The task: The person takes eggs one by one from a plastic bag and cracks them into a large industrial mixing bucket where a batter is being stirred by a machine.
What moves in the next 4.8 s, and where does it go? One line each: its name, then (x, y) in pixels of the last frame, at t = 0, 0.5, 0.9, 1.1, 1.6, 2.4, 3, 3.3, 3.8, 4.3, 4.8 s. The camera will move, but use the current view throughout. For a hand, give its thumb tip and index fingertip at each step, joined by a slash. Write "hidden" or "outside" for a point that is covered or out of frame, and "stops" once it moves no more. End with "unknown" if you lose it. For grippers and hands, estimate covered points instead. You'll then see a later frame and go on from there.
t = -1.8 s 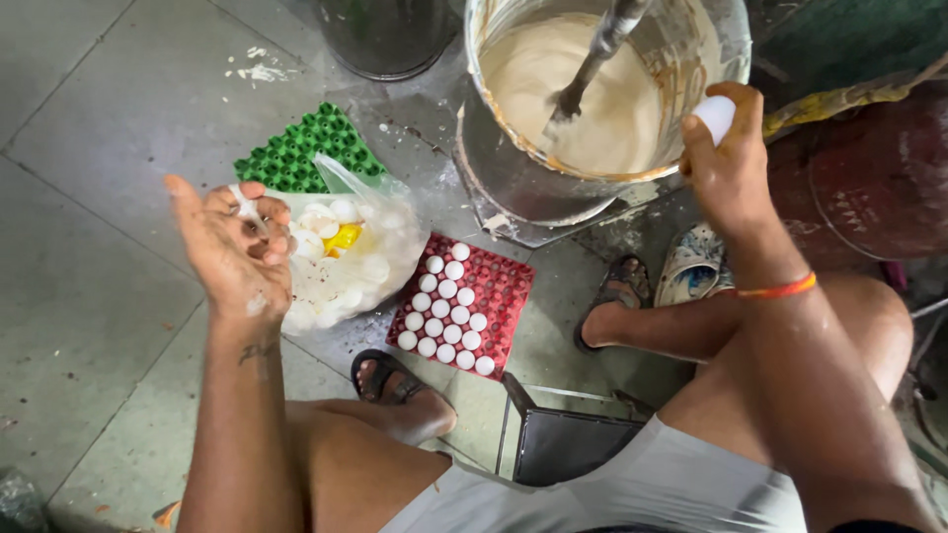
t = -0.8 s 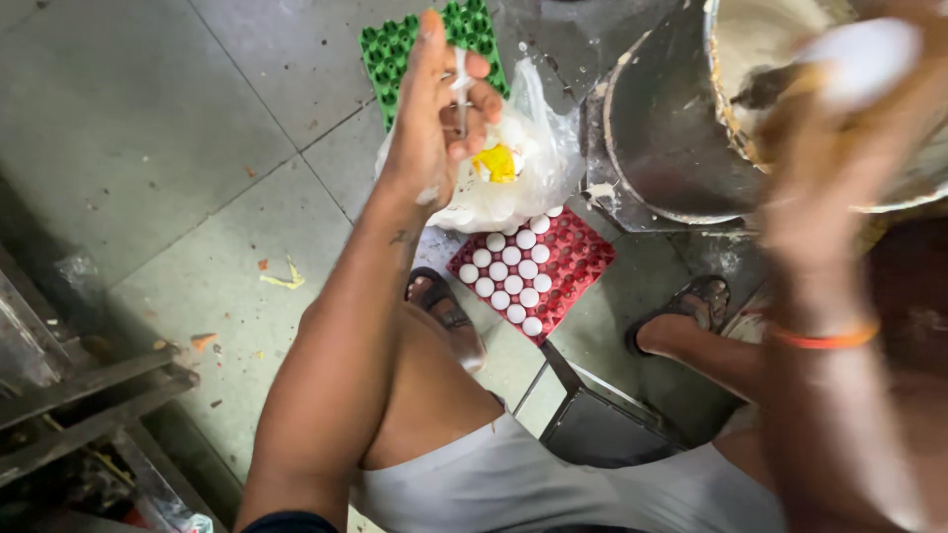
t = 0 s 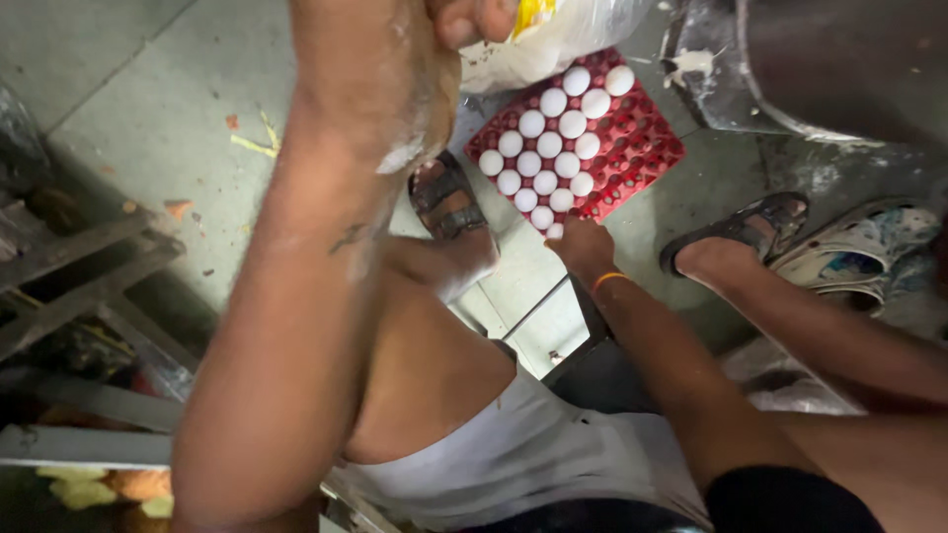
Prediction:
plastic bag of eggshells: (541, 33) (511, 50) (590, 42) (589, 46) (552, 45) (568, 98) outside outside (656, 6) (618, 58) (599, 32)
white egg: (555, 231) (635, 229) outside outside outside outside hidden hidden hidden hidden hidden
white egg: (582, 184) (582, 184) (582, 184) (582, 184) (582, 184) (582, 184) (584, 185) (575, 181) outside outside outside
right hand: (549, 247)/(568, 233) (628, 254)/(623, 206) outside outside outside (626, 61)/outside (569, 192)/(588, 175) (580, 172)/(570, 184) outside outside outside

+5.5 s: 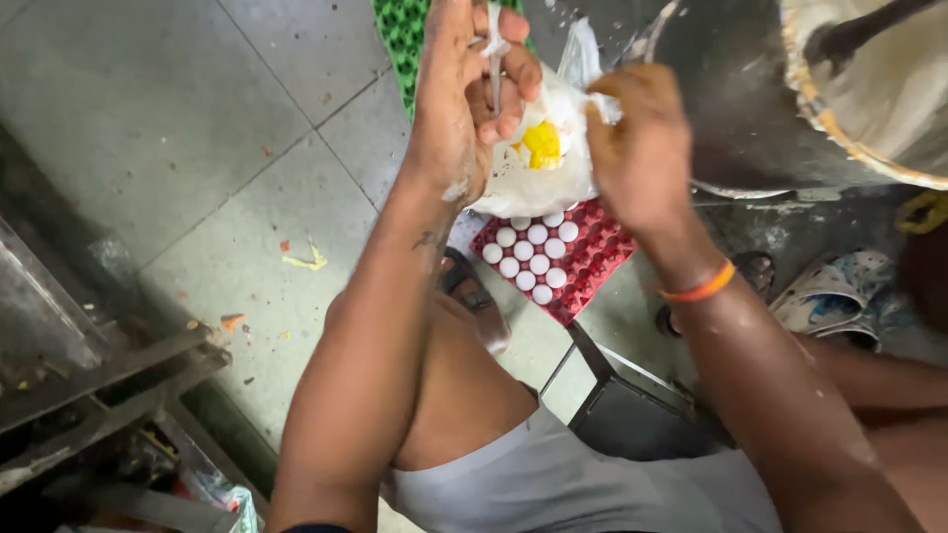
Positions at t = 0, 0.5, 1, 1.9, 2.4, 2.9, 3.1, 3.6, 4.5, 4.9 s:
plastic bag of eggshells: (536, 155) (555, 91) (536, 127) (553, 147) (558, 136) (554, 154) (564, 136) (548, 89) (582, 134) (558, 135)
white egg: (555, 277) (573, 257) (659, 234) outside outside (635, 98) hidden hidden hidden hidden
white egg: (542, 293) (542, 293) (542, 293) (542, 293) (542, 293) (542, 293) (542, 293) (556, 280) outside outside
left hand: outside/(509, 30) (429, 40)/(491, 85) outside/(448, 17) outside/(488, 22) outside/(488, 28) outside/(516, 34) (443, 8)/(511, 47) (422, 9)/(496, 60) outside/(501, 15) outside/(497, 12)
right hand: (599, 126)/(601, 105) (565, 266)/(578, 256) (658, 281)/(642, 250) outside outside (628, 110)/(637, 70) (630, 192)/(634, 189) (552, 289)/(564, 283) outside outside

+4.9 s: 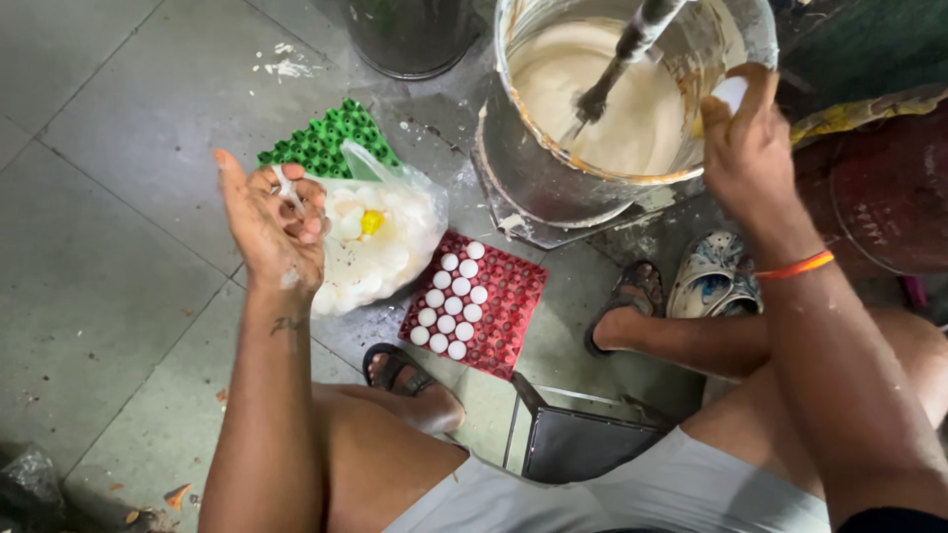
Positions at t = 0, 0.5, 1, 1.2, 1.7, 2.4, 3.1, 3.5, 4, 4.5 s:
plastic bag of eggshells: (373, 237) (372, 228) (364, 245) (351, 213) (332, 195) (389, 227) (378, 222) (387, 227) (369, 223) (343, 175)
white egg: (729, 95) (719, 66) (418, 189) hidden hidden hidden hidden hidden hidden hidden
white egg: (478, 295) (478, 295) (478, 295) (478, 295) (472, 290) (704, 146) (755, 41) (709, 62) hidden hidden
white egg: (472, 312) (472, 312) (472, 312) (472, 312) (472, 312) (472, 312) (472, 312) (472, 312) (472, 312) (487, 282)
left hand: (207, 157)/(289, 173) (218, 165)/(299, 176) (218, 163)/(307, 179) (201, 169)/(296, 186) (216, 177)/(285, 184) (211, 153)/(293, 170) (209, 152)/(292, 168) (249, 169)/(319, 181) (237, 172)/(314, 180) (219, 175)/(291, 173)
right hand: (713, 99)/(745, 74) (727, 71)/(741, 45) (431, 204)/(424, 177) (488, 223)/(491, 223) (478, 285)/(479, 290) (697, 143)/(724, 120) (755, 67)/(792, 27) (699, 77)/(723, 41) (455, 196)/(449, 179) (484, 295)/(492, 283)

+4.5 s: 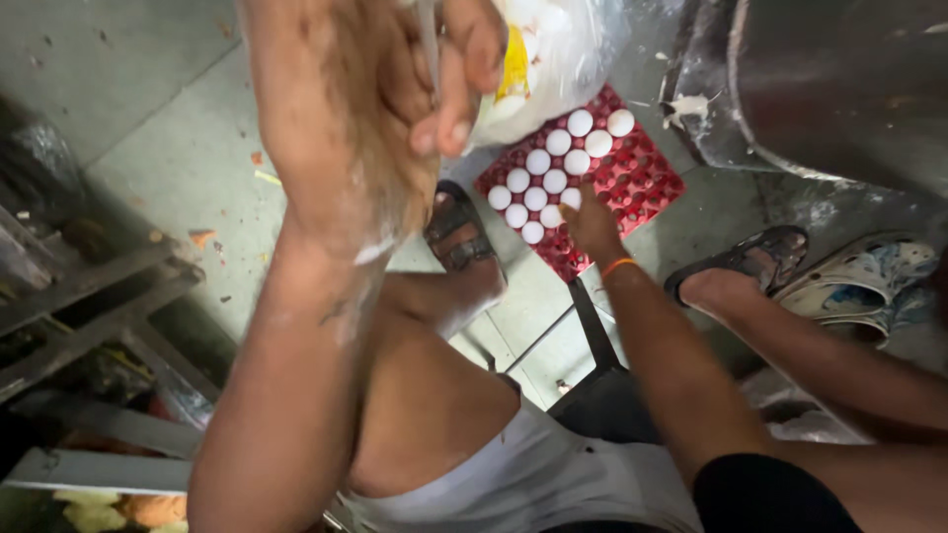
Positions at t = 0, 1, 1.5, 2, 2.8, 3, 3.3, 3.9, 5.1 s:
plastic bag of eggshells: (541, 67) (535, 153) (507, 157) (527, 185) (555, 86) (519, 101) (530, 132) (574, 157) (569, 192)
white egg: (570, 198) outside outside outside hidden hidden hidden hidden hidden
white egg: (551, 216) (551, 216) (551, 216) (551, 216) (562, 210) (553, 223) (671, 218) outside (626, 99)
left hand: outside/(426, 2) outside outside outside/(469, 28) outside/(488, 67) outside/(496, 75) outside outside outside/(506, 31)
right hand: (560, 211)/(573, 198) outside outside outside (551, 222)/(565, 206) (552, 223)/(555, 218) (656, 245)/(663, 195) outside (682, 116)/(724, 40)

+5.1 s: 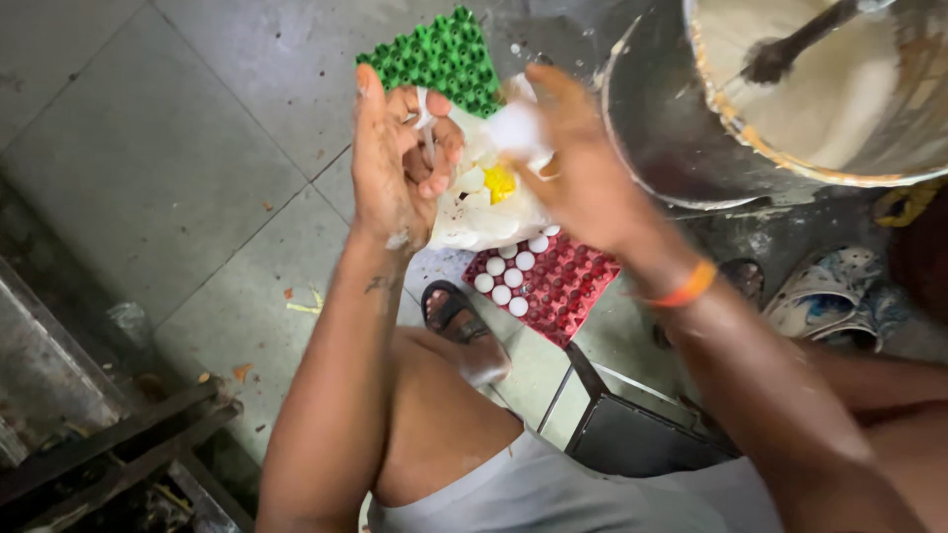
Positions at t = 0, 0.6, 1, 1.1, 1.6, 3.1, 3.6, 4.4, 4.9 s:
plastic bag of eggshells: (492, 190) (462, 121) (460, 139) (483, 132) (525, 157) (514, 165) (518, 104) (485, 102) (532, 151)
white egg: (518, 306) (534, 282) (571, 248) (642, 213) outside outside hidden hidden hidden
white egg: (551, 228) (551, 228) (551, 228) (551, 228) (551, 228) (551, 228) (574, 215) (609, 194) outside
left hand: (345, 69)/(436, 106) (274, 120)/(370, 106) (275, 82)/(368, 82) (296, 43)/(388, 57) (341, 14)/(428, 51) (420, 44)/(488, 78) (354, 56)/(446, 88) (305, 79)/(391, 90) (352, 26)/(431, 62)
right hand: (564, 139)/(566, 90) (530, 293)/(539, 280) (570, 270)/(562, 244) (643, 249)/(633, 208) outside (902, 82)/outside (614, 167)/(617, 165) (622, 208)/(607, 184) outside

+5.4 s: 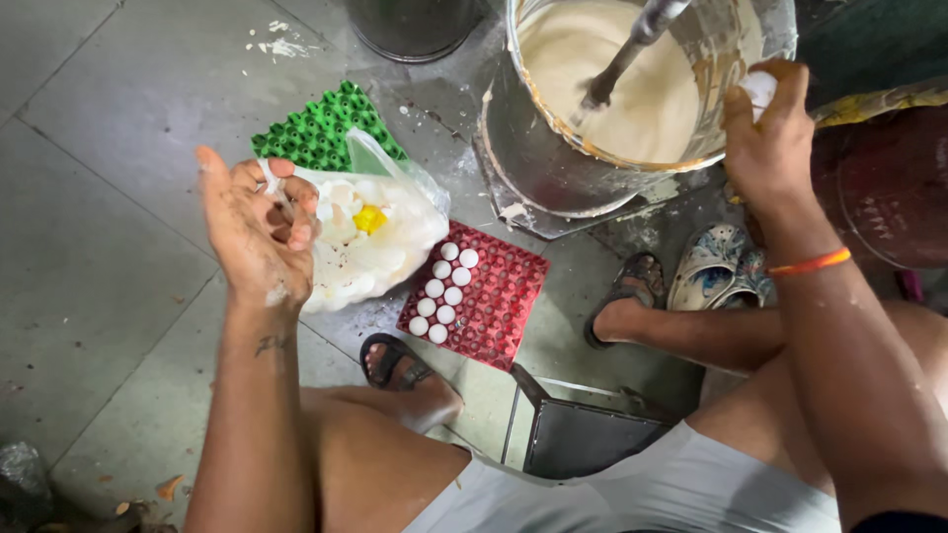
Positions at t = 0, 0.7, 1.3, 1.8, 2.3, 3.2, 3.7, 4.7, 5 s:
plastic bag of eggshells: (370, 234) (380, 243) (333, 187) (323, 188) (384, 224) (355, 237) (361, 243) (313, 173) (351, 199)
white egg: (468, 258) (468, 258) (468, 258) (470, 253) (731, 161) (772, 48) (627, 70) hidden hidden
white egg: (461, 277) (461, 277) (461, 277) (461, 277) (461, 277) (461, 277) (461, 277) (465, 270) (512, 229)
left hand: (190, 159)/(276, 169) (236, 171)/(316, 180) (159, 174)/(276, 183) (148, 187)/(259, 190) (154, 169)/(266, 174) (139, 173)/(248, 176) (186, 176)/(291, 186) (158, 176)/(266, 183) (146, 159)/(257, 171)

